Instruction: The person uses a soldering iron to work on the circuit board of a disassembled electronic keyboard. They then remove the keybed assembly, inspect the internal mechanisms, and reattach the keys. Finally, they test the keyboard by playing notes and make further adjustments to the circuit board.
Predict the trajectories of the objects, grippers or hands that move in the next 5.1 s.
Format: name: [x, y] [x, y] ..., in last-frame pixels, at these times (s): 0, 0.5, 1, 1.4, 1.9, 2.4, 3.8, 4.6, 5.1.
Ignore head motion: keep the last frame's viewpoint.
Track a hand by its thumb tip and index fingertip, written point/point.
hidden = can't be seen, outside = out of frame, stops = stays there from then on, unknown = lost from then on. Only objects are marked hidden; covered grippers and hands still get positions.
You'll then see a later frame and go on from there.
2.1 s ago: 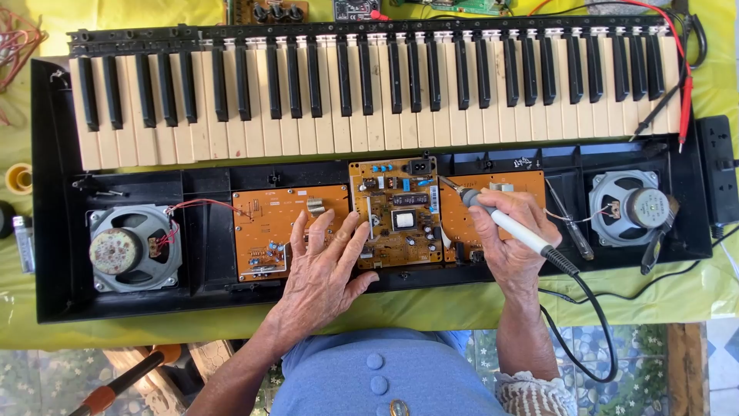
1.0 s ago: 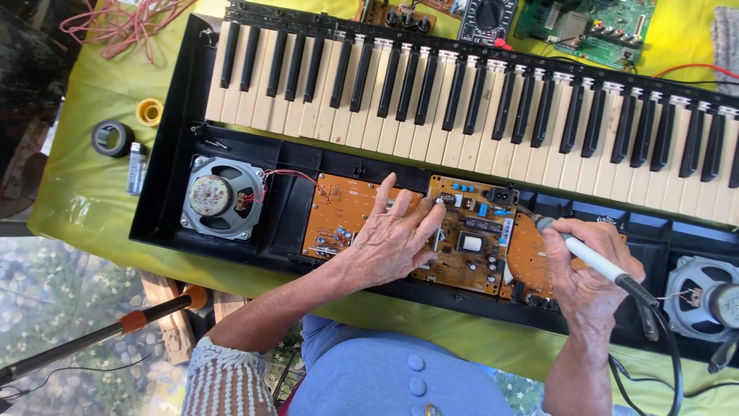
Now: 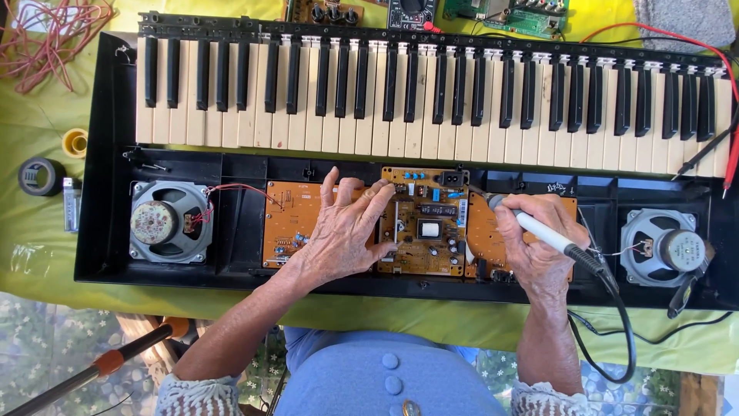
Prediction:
white and grey soldering iron: [536, 229] [535, 227] [534, 227] [547, 232] [542, 258] [517, 258] outside outside outside
left hand: [392, 247]/[390, 188] [392, 252]/[392, 188] [392, 254]/[393, 187] [383, 249]/[389, 186] [364, 275]/[360, 254] [332, 270]/[344, 266] [357, 255]/[348, 244] stops
right hand: [501, 204]/[506, 199] [500, 203]/[505, 200] [501, 203]/[503, 202] [510, 204]/[514, 206] [508, 229]/[515, 230] [485, 227]/[498, 221] outside outside outside

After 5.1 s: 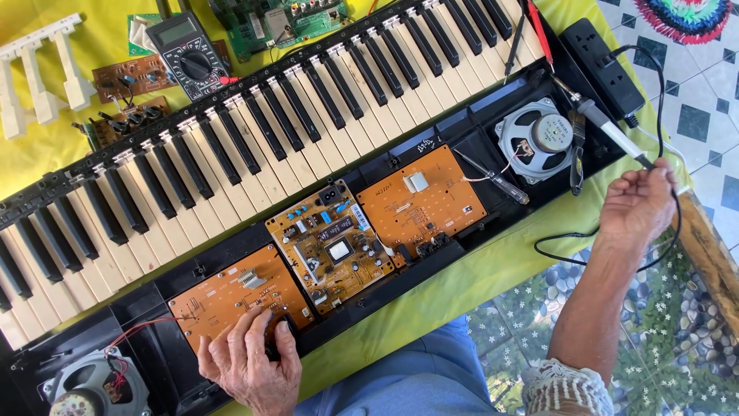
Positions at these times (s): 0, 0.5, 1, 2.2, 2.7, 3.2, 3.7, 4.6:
white and grey soldering iron: [607, 128] [593, 120] stops
clear-handled tester screwdriver: [499, 181] [499, 181] [498, 177] hidden [427, 325] [400, 324] [409, 232] [397, 185]
left hand: [282, 319]/[269, 313] [280, 319]/[271, 314] [282, 325]/[275, 317] [274, 333]/[274, 326] [405, 320]/[395, 285] [371, 305]/[377, 285] [375, 234]/[360, 201] [417, 303]/[397, 252]
right hand: [654, 171]/[656, 163] [611, 174]/[617, 168] [520, 190]/[532, 176] unknown

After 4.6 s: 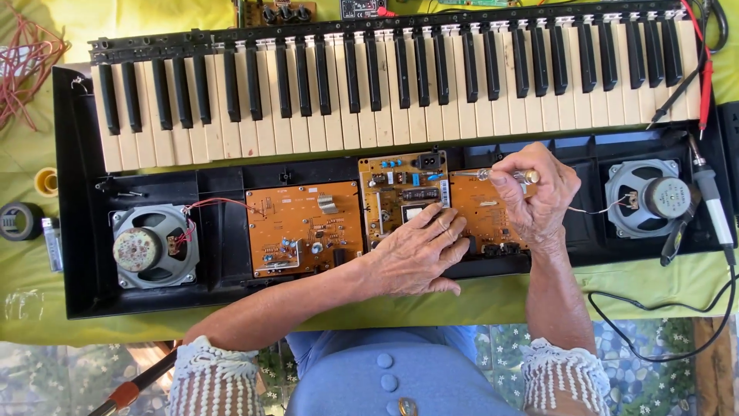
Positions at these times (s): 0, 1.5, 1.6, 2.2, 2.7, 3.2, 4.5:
clear-handled tester screwdriver: [502, 176] [435, 191] [436, 192] [442, 218] [438, 224] [425, 232] [434, 226]
left hand: [462, 293]/[464, 239] [394, 267]/[384, 221] [394, 267]/[384, 222] [400, 261]/[382, 222] [409, 270]/[391, 225] stops
right hand: [492, 171]/[500, 168] [434, 191]/[437, 183] [436, 188]/[441, 182] [439, 223]/[442, 213] [432, 234]/[436, 222] [420, 238]/[422, 228] [428, 234]/[431, 225]

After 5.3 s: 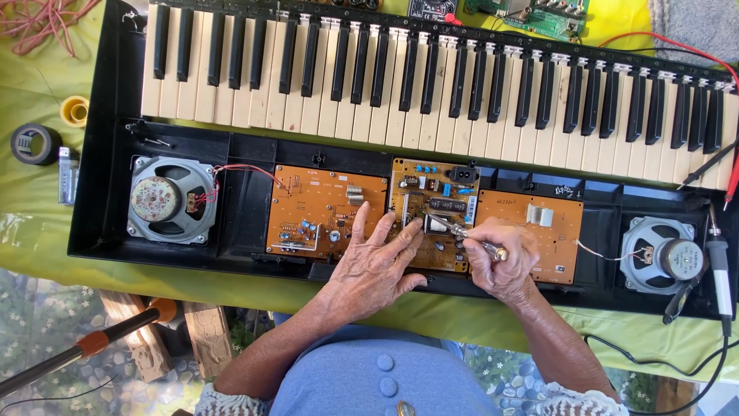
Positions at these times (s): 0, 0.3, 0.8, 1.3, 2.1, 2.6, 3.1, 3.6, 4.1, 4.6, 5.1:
clear-handled tester screwdriver: [470, 237] [458, 242] [464, 236] [459, 235] [630, 217] [565, 103] [518, 9] [480, 19] [485, 17] [494, 13] [491, 15]
left hand: [428, 282]/[417, 237] [428, 281]/[417, 236] [412, 278]/[405, 260] [420, 291]/[411, 261] [267, 132]/[233, 90] [175, 25]/[162, 42] [200, 22]/[164, 29] [190, 17]/[156, 25] [178, 19]/[142, 27] [170, 8]/[140, 11] [173, 11]/[140, 12]
right hand: [465, 237]/[478, 236] [447, 249]/[455, 238] [460, 240]/[473, 232] [453, 239]/[468, 233] [689, 211]/[652, 221] [543, 104]/[547, 97] [512, 13]/[516, 20] [455, 33]/[470, 30] [454, 39]/[471, 21] [464, 31]/[484, 8] [462, 31]/[479, 9]

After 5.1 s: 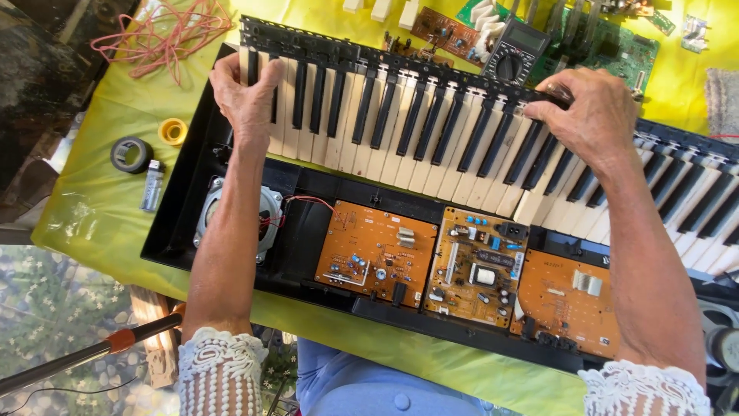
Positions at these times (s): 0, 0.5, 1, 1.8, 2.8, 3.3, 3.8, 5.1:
clear-handled tester screwdriver: [555, 96] [529, 94] [549, 98] outside outside outside hidden hidden
keybed with black and white keys: [497, 150] [486, 148] [485, 163] [492, 157] [492, 155] [486, 157] [498, 162] [498, 158]
red and black multimeter probes: outside outside outside outside outside outside outside [479, 4]
left hand: [277, 66]/[249, 63] [411, 53]/[396, 20] [502, 89]/[477, 83] [504, 88]/[484, 84] [500, 87]/[485, 80] [496, 86]/[481, 80] [493, 89]/[480, 79] [482, 87]/[472, 78]
right hand: [526, 106]/[544, 89] [512, 104]/[524, 95] [537, 99]/[551, 91] outside outside outside outside [505, 20]/[497, 21]

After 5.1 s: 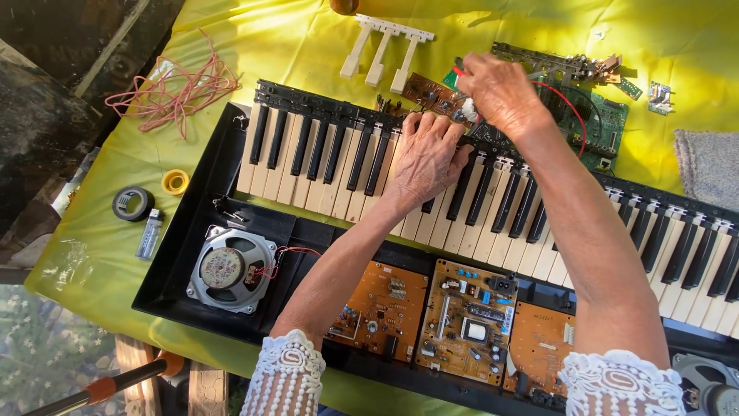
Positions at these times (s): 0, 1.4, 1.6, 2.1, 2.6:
clear-handled tester screwdriver: hidden [505, 142] [507, 137] [532, 129] [531, 157]
keybed with black and white keys: [485, 206] [473, 196] [478, 194] [487, 191] [483, 201]
red and black multimeter probes: [461, 72] [438, 80] stops
left hand: [465, 145]/[455, 137] [307, 97]/[280, 78] [260, 109]/[251, 128] [259, 98]/[252, 126] [242, 124]/[235, 143]
right hand: [484, 85]/[477, 85] [492, 154]/[490, 143] [494, 152]/[490, 142] [513, 153]/[515, 142] [511, 166]/[509, 143]

